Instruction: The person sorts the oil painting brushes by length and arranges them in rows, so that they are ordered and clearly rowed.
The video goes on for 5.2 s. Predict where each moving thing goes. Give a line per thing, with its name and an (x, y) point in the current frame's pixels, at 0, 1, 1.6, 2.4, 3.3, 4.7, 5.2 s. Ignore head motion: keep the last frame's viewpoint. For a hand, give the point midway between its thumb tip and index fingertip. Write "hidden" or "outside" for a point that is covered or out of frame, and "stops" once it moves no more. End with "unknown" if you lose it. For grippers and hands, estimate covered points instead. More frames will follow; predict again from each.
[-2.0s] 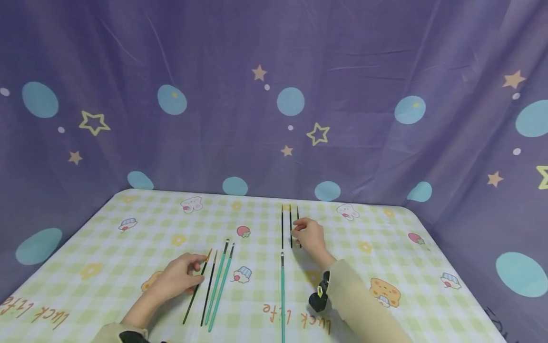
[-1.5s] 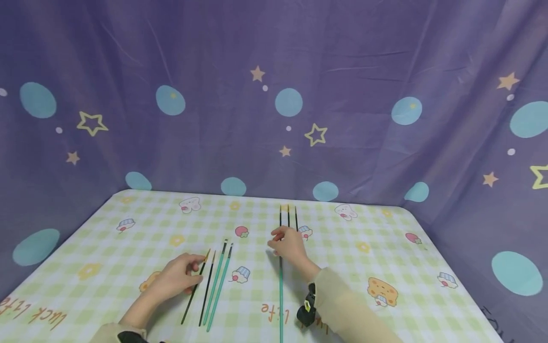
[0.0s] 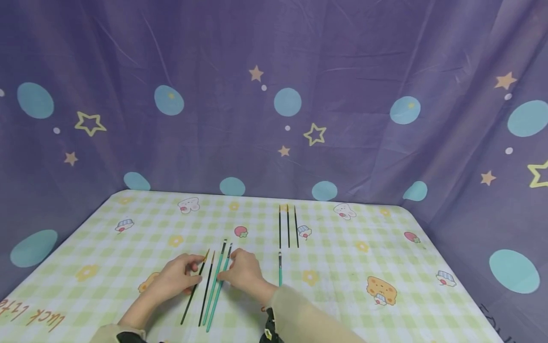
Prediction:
long teal paintbrush: (219, 288) (230, 288) (243, 284) (272, 285) (292, 292) stops
right hand: (218, 268) (222, 268) (234, 263) (264, 263) (284, 272) (279, 269) (246, 267)

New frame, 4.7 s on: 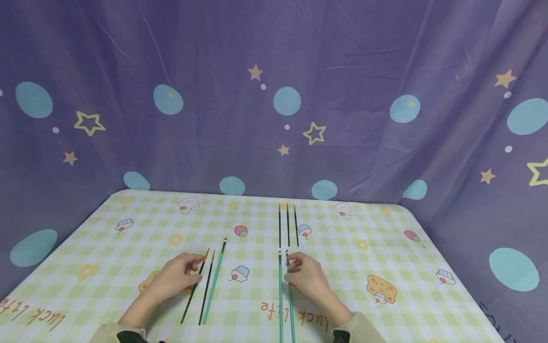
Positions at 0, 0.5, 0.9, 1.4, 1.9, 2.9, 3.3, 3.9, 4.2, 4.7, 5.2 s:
long teal paintbrush: (215, 281) (215, 281) (215, 281) (215, 281) (218, 283) (227, 284) (240, 283) (268, 280) (285, 279) (300, 288) (300, 292)
right hand: (279, 268) (246, 266) (222, 267) (210, 266) (213, 269) (219, 269) (233, 269) (261, 267) (278, 266) (291, 275) (291, 279)

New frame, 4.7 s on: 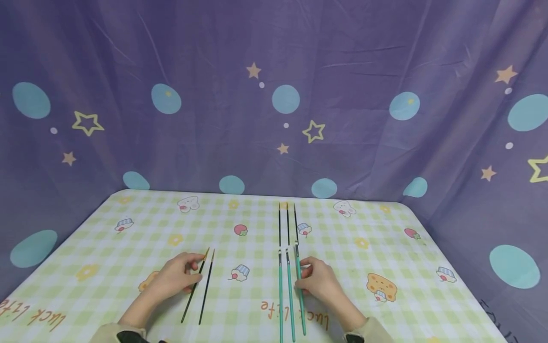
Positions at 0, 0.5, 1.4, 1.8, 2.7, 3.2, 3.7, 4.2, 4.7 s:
black paintbrush with pale tip: (206, 287) (206, 287) (206, 287) (206, 287) (206, 287) (212, 287) (213, 286) (228, 276) (258, 260)
right hand: (290, 274) (291, 278) (268, 270) (236, 273) (201, 275) (204, 276) (204, 275) (219, 264) (249, 249)

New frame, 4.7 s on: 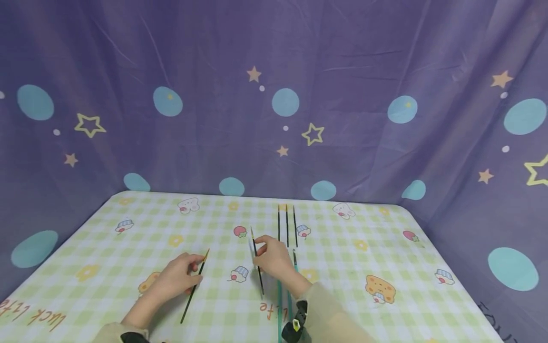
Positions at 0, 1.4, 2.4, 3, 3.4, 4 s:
black paintbrush with pale tip: (257, 261) (305, 236) (304, 227) (304, 227) (304, 227) hidden
dark paintbrush with orange tip: (195, 286) (222, 268) (248, 253) (263, 235) (266, 227) hidden
left hand: (197, 267) (224, 248) (247, 236) (258, 222) (260, 215) unknown
right hand: (248, 250) (298, 229) (298, 223) stops

